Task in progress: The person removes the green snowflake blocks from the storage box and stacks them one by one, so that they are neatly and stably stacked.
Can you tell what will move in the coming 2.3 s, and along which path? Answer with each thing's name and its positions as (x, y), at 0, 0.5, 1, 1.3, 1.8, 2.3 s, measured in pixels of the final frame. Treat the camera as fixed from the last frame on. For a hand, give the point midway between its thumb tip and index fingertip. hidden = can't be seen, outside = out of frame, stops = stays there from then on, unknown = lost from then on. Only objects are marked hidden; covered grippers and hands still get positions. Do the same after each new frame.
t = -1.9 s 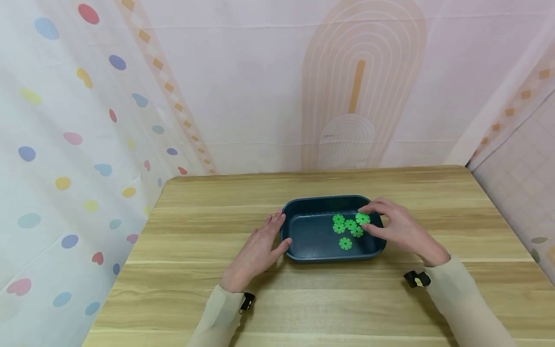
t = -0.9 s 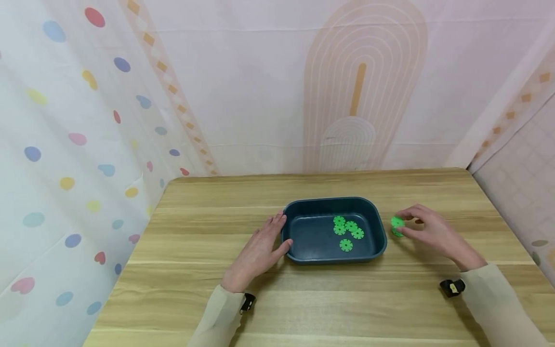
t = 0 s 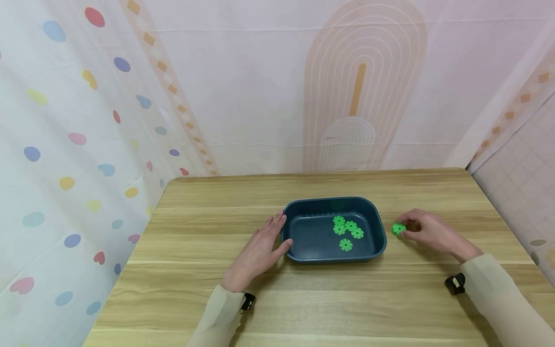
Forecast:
right hand: (382, 228) (382, 228) (381, 228) (382, 229) (382, 225) (373, 214)

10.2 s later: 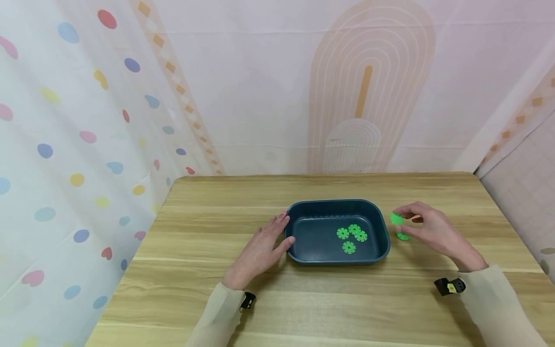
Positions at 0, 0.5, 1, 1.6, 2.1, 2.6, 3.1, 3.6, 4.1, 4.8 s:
green snowflake block: (398, 219) (403, 224) (403, 227) (403, 232) stops
right hand: (380, 219) (385, 224) (386, 229) (387, 233) (385, 234) (385, 235) (385, 235) (386, 228) (383, 222) (354, 228)

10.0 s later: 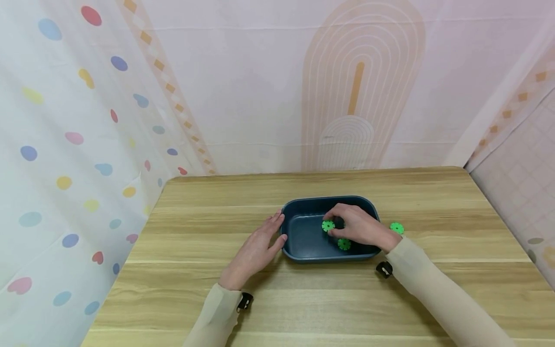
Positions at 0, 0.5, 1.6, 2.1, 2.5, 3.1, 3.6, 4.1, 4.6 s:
green snowflake block: (328, 226) (333, 222) (352, 218) (365, 218) (375, 217) (389, 218) (396, 222) (398, 225) (397, 227)
right hand: (313, 226) (318, 222) (337, 220) (349, 218) (359, 219) (373, 218) (380, 221) (382, 225) (381, 227)

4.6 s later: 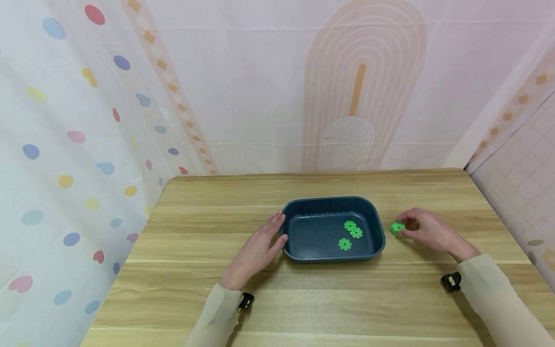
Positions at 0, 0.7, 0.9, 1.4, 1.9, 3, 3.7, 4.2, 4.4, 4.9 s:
right hand: (382, 228) (380, 229) (380, 229) (380, 230) (382, 220) (349, 226) (328, 239) (324, 243) (321, 242) (320, 235)

